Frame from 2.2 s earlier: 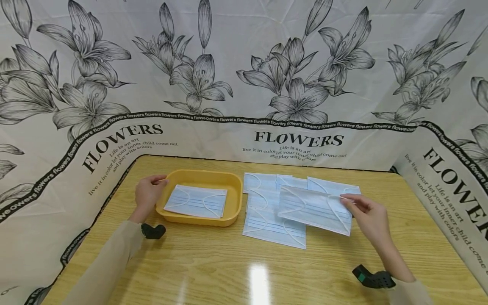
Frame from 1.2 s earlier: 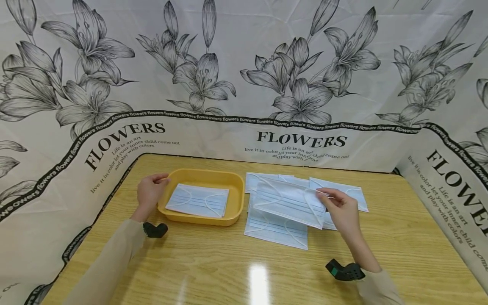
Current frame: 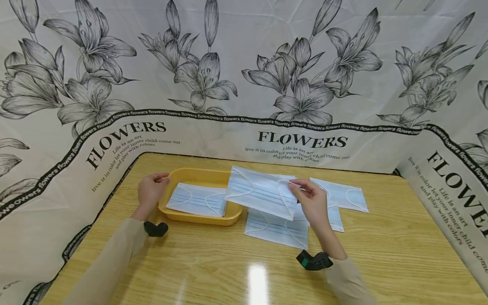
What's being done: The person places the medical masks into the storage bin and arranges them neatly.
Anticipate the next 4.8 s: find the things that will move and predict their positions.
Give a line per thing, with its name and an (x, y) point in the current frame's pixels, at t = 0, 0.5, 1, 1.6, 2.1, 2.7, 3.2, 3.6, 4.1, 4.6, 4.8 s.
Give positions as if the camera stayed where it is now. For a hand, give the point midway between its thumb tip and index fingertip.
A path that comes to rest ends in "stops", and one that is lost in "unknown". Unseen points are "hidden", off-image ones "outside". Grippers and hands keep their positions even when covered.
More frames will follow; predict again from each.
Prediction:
light blue medical mask: (262, 192) (244, 193) (232, 194) (216, 193) (207, 192) (201, 193) (197, 194) (196, 195) stops
right hand: (297, 183) (278, 182) (265, 183) (248, 181) (237, 180) (228, 179) (222, 180) (221, 180) (221, 183) (221, 187) (222, 189)

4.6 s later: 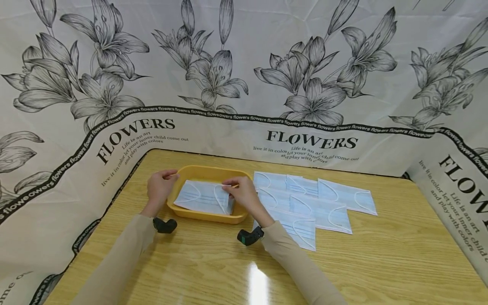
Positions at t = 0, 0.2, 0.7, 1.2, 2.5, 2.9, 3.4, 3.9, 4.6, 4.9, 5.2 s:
right hand: (230, 185) (231, 187) (235, 188) (238, 184) (257, 190) (265, 193) (277, 199) (289, 206) (311, 211) (318, 215) (319, 216)

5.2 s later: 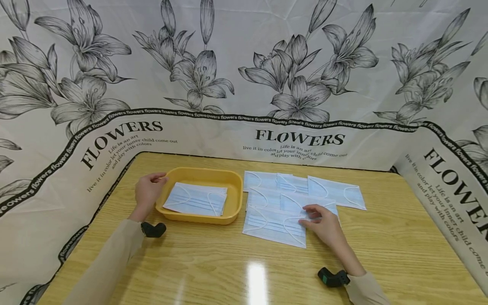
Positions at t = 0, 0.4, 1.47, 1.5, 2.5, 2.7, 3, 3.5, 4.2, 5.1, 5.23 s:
light blue medical mask: (274, 227) (274, 227) (278, 223) (278, 223) (286, 210) (287, 209) (285, 205) (279, 200) (275, 194) (258, 189) (254, 189)
right hand: (308, 213) (306, 215) (311, 211) (311, 211) (320, 200) (322, 198) (320, 194) (315, 191) (311, 184) (295, 181) (290, 181)

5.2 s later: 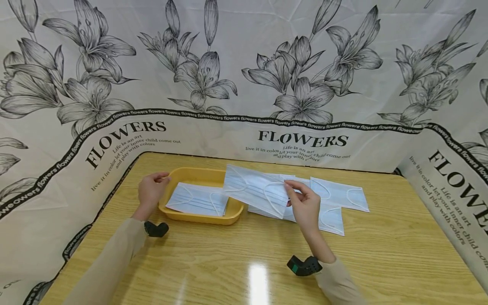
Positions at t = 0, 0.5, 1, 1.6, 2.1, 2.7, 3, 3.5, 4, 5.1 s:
light blue medical mask: (256, 191) (242, 190) (230, 191) (216, 191) (205, 192) (199, 193) (198, 194) (197, 196) stops
right hand: (292, 183) (277, 182) unknown

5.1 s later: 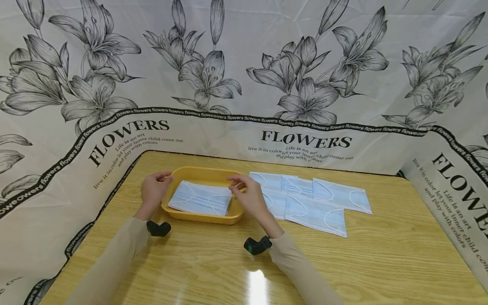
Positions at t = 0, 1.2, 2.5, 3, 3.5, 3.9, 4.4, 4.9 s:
right hand: (236, 183) (279, 190) (336, 210) (345, 205) (348, 203) (346, 204) (342, 206) (344, 209)

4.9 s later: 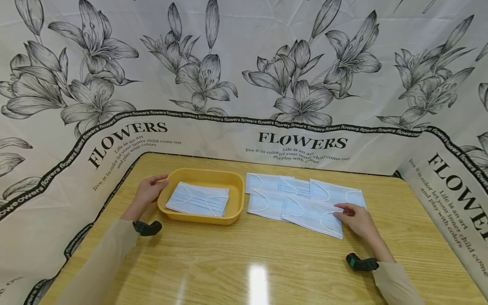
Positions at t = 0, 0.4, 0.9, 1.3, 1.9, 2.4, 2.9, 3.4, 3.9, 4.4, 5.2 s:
light blue medical mask: (312, 216) (313, 217) (312, 216) (311, 216) (311, 214) (307, 211) (297, 206) (283, 201) (277, 197) (280, 194) (259, 191)
right hand: (340, 210) (344, 208) (345, 207) (346, 206) (347, 204) (343, 203) (333, 198) (320, 193) (311, 186) (316, 184) (295, 181)

